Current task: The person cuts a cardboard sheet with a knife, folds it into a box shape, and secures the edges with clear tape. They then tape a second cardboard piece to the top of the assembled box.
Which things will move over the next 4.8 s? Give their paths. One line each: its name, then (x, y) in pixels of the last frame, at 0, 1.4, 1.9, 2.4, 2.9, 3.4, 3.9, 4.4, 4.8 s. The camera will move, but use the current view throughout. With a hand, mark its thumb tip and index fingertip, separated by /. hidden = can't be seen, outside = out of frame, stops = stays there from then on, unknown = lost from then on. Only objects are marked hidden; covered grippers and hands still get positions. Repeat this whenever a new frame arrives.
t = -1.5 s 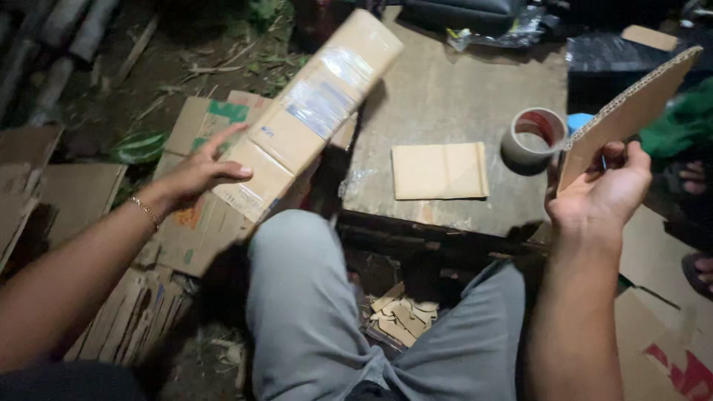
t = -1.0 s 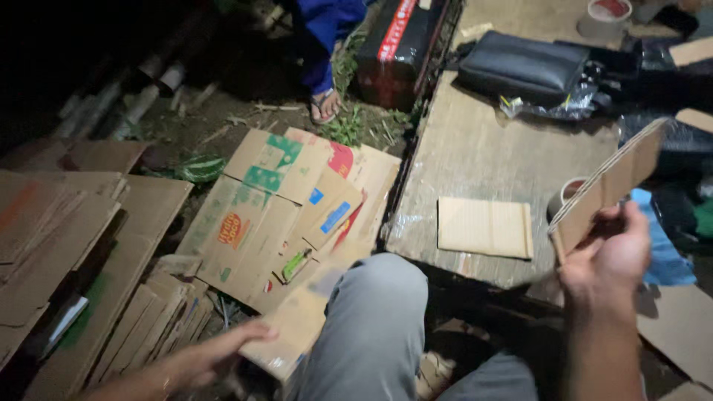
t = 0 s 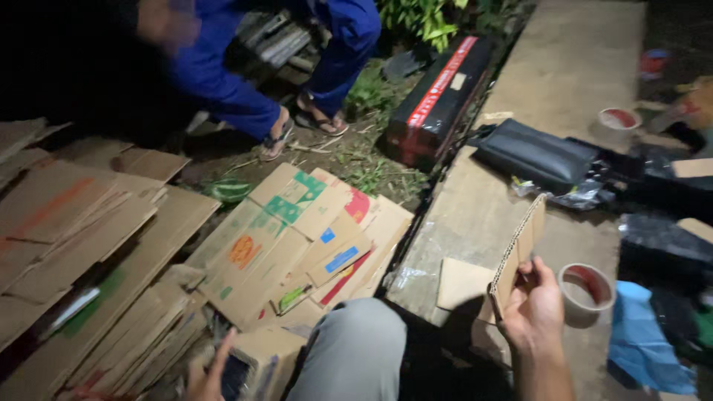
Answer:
long taped cardboard box: (262, 362) (404, 280) (413, 302) (405, 275) (403, 294) (423, 302) stops
narrow creased cardboard piece: (518, 254) (523, 302) (510, 369) (463, 328) (442, 296) (450, 277) (458, 203) stops
wide plain cardboard piece: (466, 286) (466, 286) (466, 286) (466, 286) (466, 286) (466, 286) (475, 284) (503, 305) (466, 365)
flat knife blade: hidden (597, 299) (543, 324) (456, 294) (558, 259) (638, 255) (621, 246) (598, 273) (509, 302)
left hand: outside/(234, 333) (384, 333)/(452, 270) (398, 357)/(424, 287) (398, 335)/(406, 287) (406, 309)/(410, 276) (420, 263)/(425, 257) (446, 289)/(440, 244) (430, 269)/(444, 266) (372, 339)/(383, 256)
right hand: (539, 261)/(532, 269) (575, 321)/(546, 326) (547, 348)/(547, 389) (464, 309)/(483, 327) (560, 281)/(553, 299) (635, 272)/(615, 303) (617, 262)/(601, 291) (583, 283)/(553, 275) (505, 322)/(495, 332)

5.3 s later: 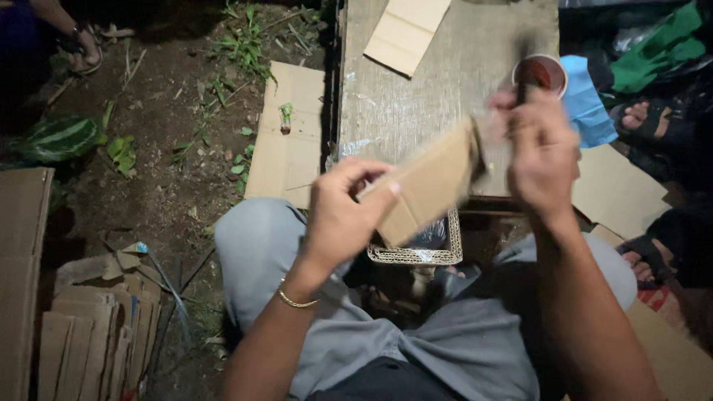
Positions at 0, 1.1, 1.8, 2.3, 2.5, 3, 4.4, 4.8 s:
long taped cardboard box: (421, 243) (391, 243) (365, 214) (397, 255) (398, 253) (404, 257) (400, 207) (400, 207)
wide plain cardboard piece: (426, 184) (391, 184) (409, 189) (402, 192) (404, 190) (403, 195) (408, 97) (406, 72)
flat knife blade: (525, 65) (418, 111) (450, 112) (478, 131) (471, 90) (450, 79) (483, 78) (453, 124)
left hand: (393, 190)/(388, 173) (359, 208)/(353, 171) (384, 221)/(368, 175) (379, 221)/(370, 175) (376, 223)/(369, 177) (381, 223)/(370, 177) (368, 108)/(370, 77) (376, 64)/(394, 43)
right hand: (517, 110)/(501, 116) (424, 141)/(408, 140) (455, 138)/(430, 136) (481, 147)/(467, 145) (544, 121)/(530, 114) (450, 90)/(463, 84) (506, 88)/(497, 85) (468, 134)/(476, 144)

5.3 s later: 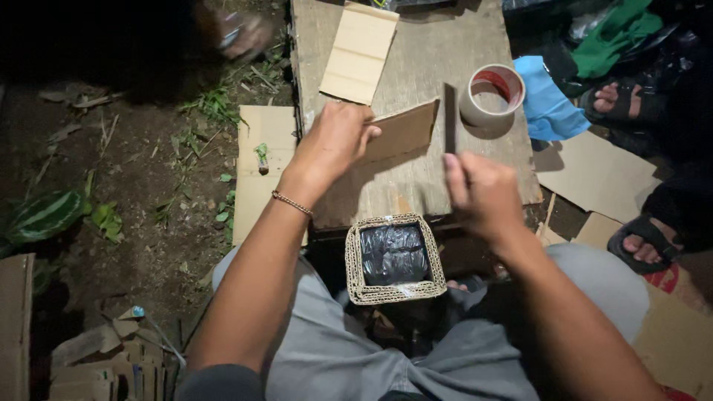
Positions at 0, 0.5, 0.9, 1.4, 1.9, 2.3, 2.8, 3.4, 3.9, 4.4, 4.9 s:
wide plain cardboard piece: (399, 134) (395, 129) (395, 127) (392, 136) (402, 129) (397, 136) (399, 141) (395, 139) (399, 139) (407, 147) (410, 135)
flat knife blade: (450, 120) (395, 106) (389, 101) (396, 95) (396, 109) (400, 141) (405, 145) (397, 107) (404, 133) (404, 159) hidden
left hand: (377, 128)/(367, 130) (376, 127)/(366, 130) (375, 125)/(367, 132) (376, 136)/(371, 138) (380, 135)/(367, 132) (375, 138)/(367, 130) (373, 145)/(365, 137) (378, 143)/(374, 141) (376, 136)/(375, 130) (406, 135)/(403, 119) (408, 138)/(399, 129)
right hand: (447, 160)/(458, 174) (398, 137)/(413, 148) (395, 135)/(410, 145) (397, 129)/(411, 136) (397, 141)/(410, 147) (401, 167)/(414, 171) (410, 174)/(428, 190) (399, 142)/(412, 155) (402, 159)/(413, 171) (401, 176)/(412, 187) (405, 159)/(415, 169)

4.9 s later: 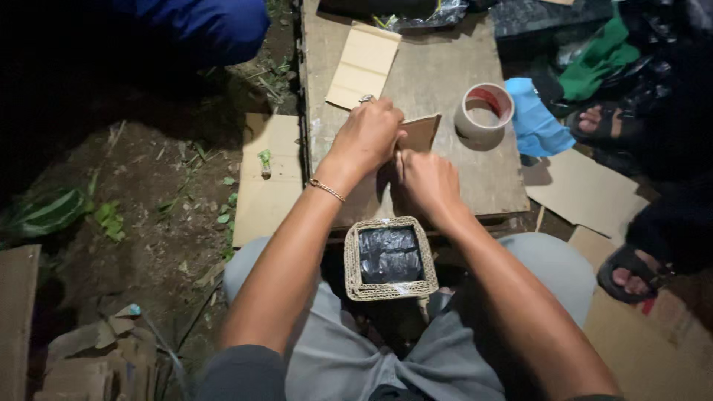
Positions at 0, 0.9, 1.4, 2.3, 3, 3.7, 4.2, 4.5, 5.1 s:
long taped cardboard box: (390, 258) (390, 258) (390, 258) (390, 258) (390, 258) (390, 258) (390, 258) (395, 278) (390, 261)
wide plain cardboard piece: (405, 134) (403, 129) (395, 127) (390, 216) (416, 248) (394, 239) (396, 241) (397, 248) (393, 257)
flat knife blade: hidden hidden (423, 192) (434, 168) stops
left hand: (404, 136)/(396, 128) (399, 139)/(389, 125) (393, 128)/(378, 111) (345, 166)/(357, 155) (351, 228)/(346, 209) (362, 231)/(361, 229) (373, 244)/(345, 186) (384, 303)/(366, 207) (371, 311)/(361, 206)
right hand: (401, 156)/(410, 167) (395, 155)/(402, 164) (434, 209)/(449, 217) (422, 184)/(419, 166) (430, 219)/(427, 217) (421, 199)/(405, 188) (422, 230)/(421, 208) (421, 236)/(420, 213) (418, 240)/(418, 225)

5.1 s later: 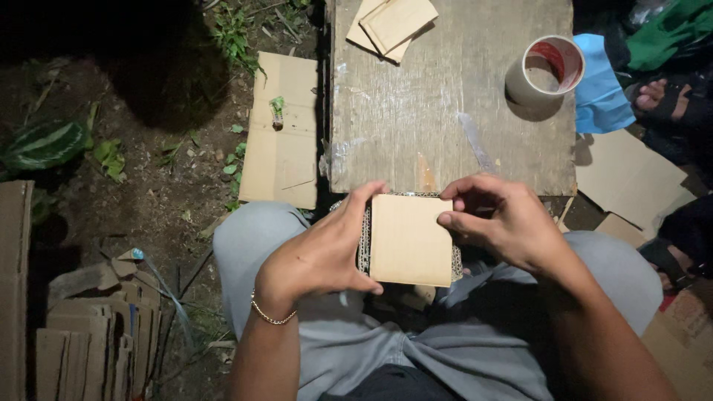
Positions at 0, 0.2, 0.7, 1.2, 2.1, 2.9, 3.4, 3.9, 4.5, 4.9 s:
long taped cardboard box: (410, 247) (412, 248) (401, 253) (403, 278) (411, 283) (592, 282) (563, 280) (530, 260) (492, 201) (523, 140)
wide plain cardboard piece: (411, 239) (412, 240) (407, 242) (402, 256) (411, 262) (592, 47) (526, 50) (520, 48) (485, 31) (534, 4)
roll of clear tape: (545, 72) (545, 72) (545, 72) (545, 72) (545, 72) (545, 72) (545, 72) (545, 72) (545, 72) (531, 98)
left hand: (381, 296)/(382, 178) (384, 304)/(383, 191) (393, 289)/(386, 187) (392, 300)/(388, 191) (388, 289)/(393, 201) (396, 177)/(355, 1) (394, 230)/outside (440, 202)/outside (406, 226)/outside (366, 265)/(356, 249)
right hand: (441, 222)/(443, 205) (445, 213)/(444, 201) (426, 269)/(422, 182) (423, 300)/(401, 194) (420, 300)/(410, 227) (548, 216)/outside (541, 189)/outside (514, 176)/outside outside (523, 139)/(525, 114)

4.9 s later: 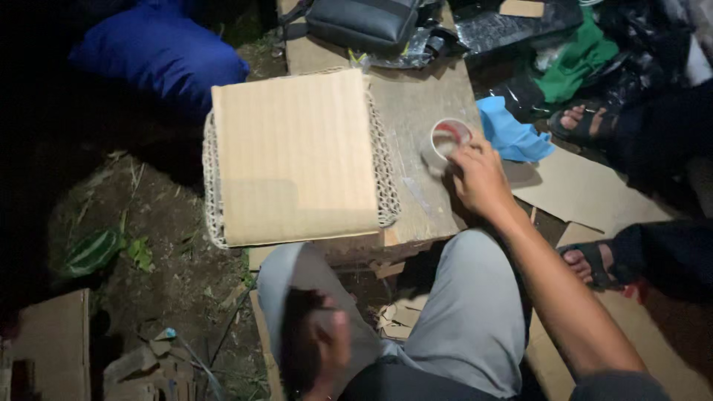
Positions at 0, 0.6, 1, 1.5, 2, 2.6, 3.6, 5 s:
roll of clear tape: (450, 143) (443, 244) (434, 262) (416, 267) (415, 269) (415, 274) (424, 269) (413, 278)
left hand: (335, 311)/(324, 298) (448, 289)/(413, 201) (453, 310)/(403, 229) (419, 318)/(387, 268) (400, 320)/(376, 277) (400, 312)/(385, 274) (415, 307)/(402, 272) (383, 292)/(377, 278)
right hand: (455, 175)/(449, 156) (454, 267)/(448, 249) (459, 305)/(441, 282) (435, 316)/(425, 296) (419, 325)/(408, 297) (414, 326)/(406, 293) (425, 317)/(421, 293) (424, 336)/(417, 310)

